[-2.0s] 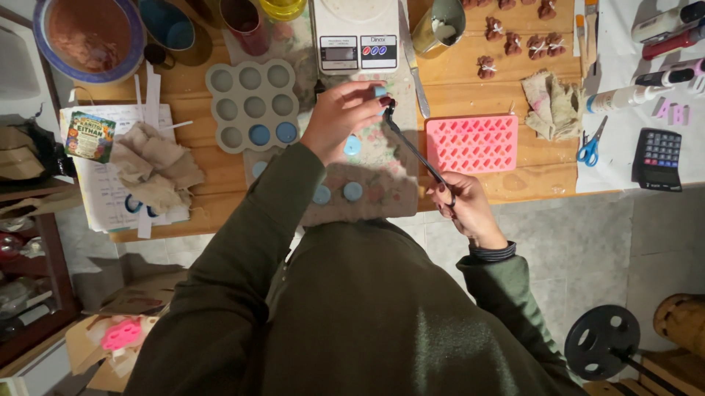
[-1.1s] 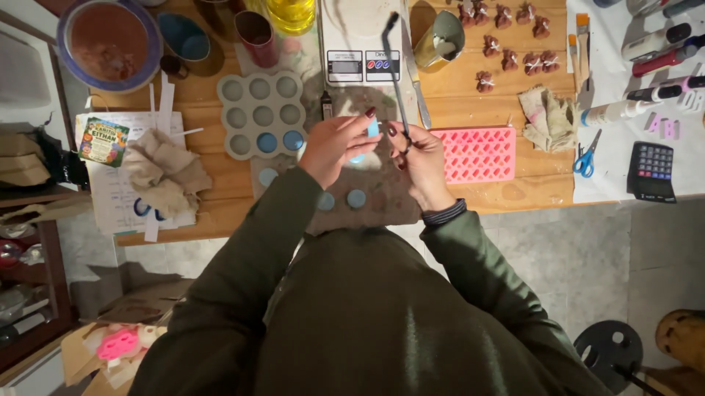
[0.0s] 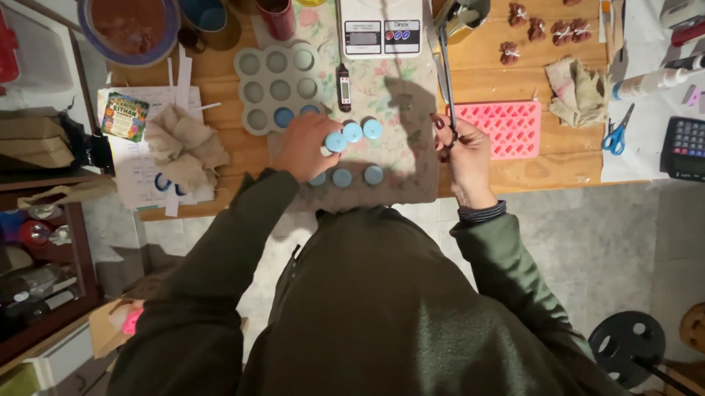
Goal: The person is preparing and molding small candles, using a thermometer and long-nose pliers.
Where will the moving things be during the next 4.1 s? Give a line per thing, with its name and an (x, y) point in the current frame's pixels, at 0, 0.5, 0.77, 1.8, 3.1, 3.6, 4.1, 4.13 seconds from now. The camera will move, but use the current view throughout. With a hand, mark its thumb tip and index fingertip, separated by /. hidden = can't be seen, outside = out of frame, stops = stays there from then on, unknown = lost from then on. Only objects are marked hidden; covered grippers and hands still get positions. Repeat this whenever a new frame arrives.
black long-handled wick trimmer: (447, 82) (429, 94) (440, 112) (446, 125) (459, 147) (456, 143) stops
small blue tealight candle: hidden hidden hidden (313, 146) (403, 81) (404, 84) stops
left hand: (339, 150)/(341, 132) (339, 144)/(344, 124) (392, 78)/(394, 65) (322, 157)/(306, 141) (400, 101)/(406, 58) (404, 107)/(410, 67) stops
right hand: (438, 124)/(434, 119) (438, 141)/(437, 137) (442, 148)/(455, 134) (450, 166)/(446, 169) (479, 184)/(463, 169) (478, 180)/(461, 166) stops

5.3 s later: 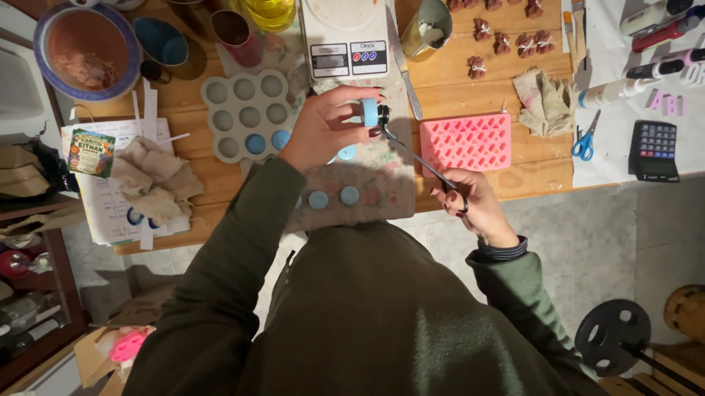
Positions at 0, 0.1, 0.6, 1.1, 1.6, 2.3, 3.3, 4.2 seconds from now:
black long-handled wick trimmer: (421, 161) (421, 161) (418, 133) (387, 76) (385, 77) (438, 122) (445, 145) (424, 162)
small blue tealight candle: (369, 112) (370, 112) (366, 112) (366, 121) (360, 124) (344, 169) (334, 173) (334, 173)
small blue tealight candle: hidden hidden hidden (257, 175) (257, 175) (257, 175) (261, 180) (322, 156)
left hand: (368, 135)/(377, 94) (368, 136)/(378, 94) (366, 131)/(371, 95) (367, 140)/(367, 109) (364, 143)/(364, 115) (344, 179)/(349, 160) (266, 189)/(260, 168) (337, 162)/(323, 137)
right hand: (443, 193)/(438, 193) (443, 194)/(440, 194) (428, 174)/(424, 173) (384, 129)/(382, 124) (380, 127)/(377, 126) (429, 169)/(427, 160) (442, 186)/(442, 184) (435, 195)/(434, 189)

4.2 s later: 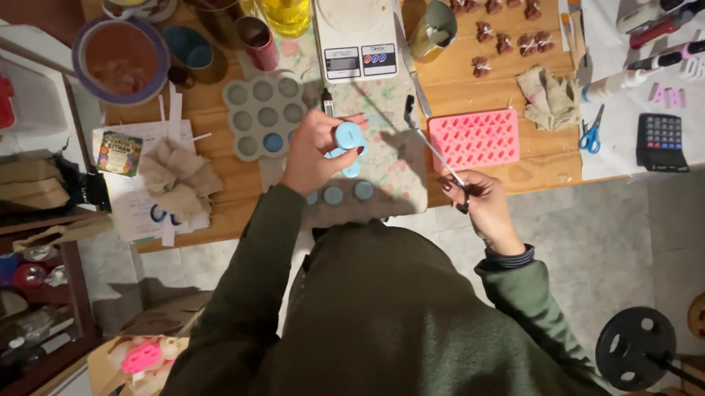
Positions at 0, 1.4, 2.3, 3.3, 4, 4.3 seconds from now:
black long-handled wick trimmer: (436, 154) (421, 146) (420, 149) (411, 100) (390, 75) (399, 81)
small blue tealight candle: (348, 135) (370, 89) (372, 93) (366, 101) (375, 121) (315, 124)
left hand: (356, 151)/(343, 127) (376, 98)/(373, 82) (380, 102)/(376, 88) (363, 92)/(364, 90) (376, 109)/(374, 113) (323, 134)/(316, 114)
right hand: (447, 185)/(445, 180) (442, 173)/(436, 178) (444, 176)/(439, 184) (410, 140)/(403, 139) (389, 120)/(386, 117) (399, 124)/(398, 115)

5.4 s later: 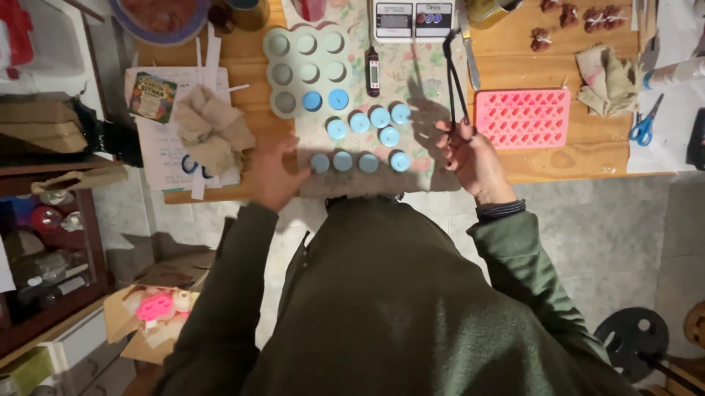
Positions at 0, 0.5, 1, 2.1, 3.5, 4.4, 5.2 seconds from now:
black long-handled wick trimmer: (455, 90) (442, 98) (479, 93) (494, 123) (492, 119) (447, 46) (447, 83)
small blue tealight candle: (321, 163) (327, 153) (437, 103) (463, 58) (456, 57) (430, 88) (311, 141)
left hand: (310, 171)/(297, 143) (329, 169)/(319, 146) (428, 125)/(434, 78) (453, 87)/(462, 47) (446, 82)/(457, 40) (431, 107)/(422, 81) (318, 153)/(310, 131)
right hand: (463, 124)/(444, 129) (459, 137)/(447, 142) (490, 147)/(476, 141) (528, 165)/(500, 157) (522, 160)/(495, 159) (446, 95)/(437, 96) (461, 121)/(456, 127)

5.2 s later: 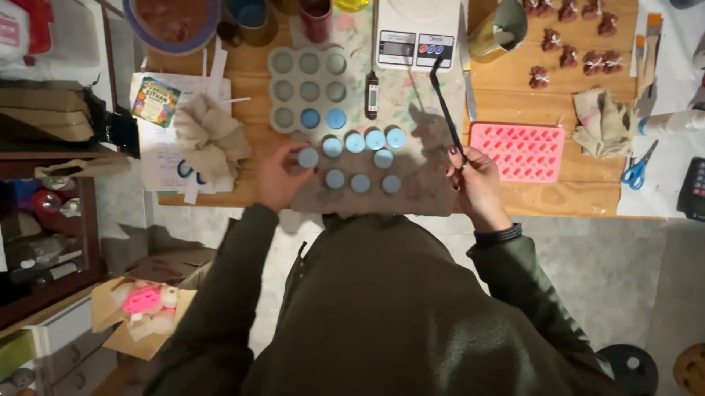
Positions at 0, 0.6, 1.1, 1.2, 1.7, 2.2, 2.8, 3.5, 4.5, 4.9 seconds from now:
black long-handled wick trimmer: (446, 112) (446, 129) (447, 142) (450, 144) (491, 153) (474, 150) (470, 135) (477, 193) (489, 169) (486, 169)
small blue tealight candle: (335, 178) (335, 178) (335, 178) (335, 178) (335, 178) (335, 178) (342, 180) (436, 141) (454, 117) (454, 116)
left hand: (313, 169)/(308, 147) (321, 167)/(313, 148) (395, 134)/(390, 109) (423, 117)/(419, 94) (424, 86)/(424, 90) (342, 142)/(341, 130) (347, 190)/(335, 171) (432, 153)/(444, 117) (448, 135)/(461, 102) (448, 135)/(462, 100)
right hand: (456, 150)/(452, 156) (450, 170)/(452, 172) (440, 180)/(479, 162) (442, 184)/(481, 165) (478, 194)/(516, 174) (470, 188)/(500, 170) (484, 165)/(465, 169) (500, 236)/(482, 222) (519, 209)/(500, 198) (511, 209)/(500, 204)

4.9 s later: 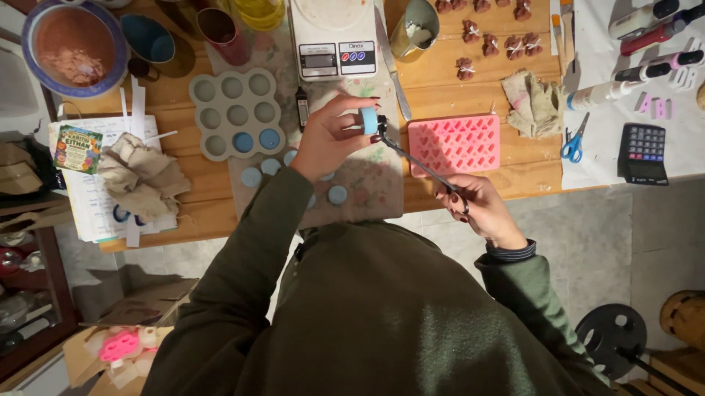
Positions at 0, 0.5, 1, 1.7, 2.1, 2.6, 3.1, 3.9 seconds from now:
black long-handled wick trimmer: (420, 165) (420, 168) (417, 166) (372, 100) (365, 103) (367, 103) (391, 115) (410, 142)
small blue tealight candle: (369, 121) (368, 124) (365, 124) (345, 138) (351, 144) (349, 151) (279, 204) hidden
left hand: (370, 140)/(374, 104) (369, 143)/(373, 108) (367, 144)/(373, 111) (349, 151)/(343, 124) (360, 159)/(351, 136) (356, 165)/(347, 143) (291, 213)/(275, 196) (315, 206)/(307, 182)
right hand: (449, 201)/(440, 196) (448, 201)/(440, 194) (444, 200)/(438, 197) (379, 139)/(374, 139) (374, 144)/(370, 145) (374, 146)/(370, 142) (403, 146)/(392, 151) (428, 177)/(411, 182)

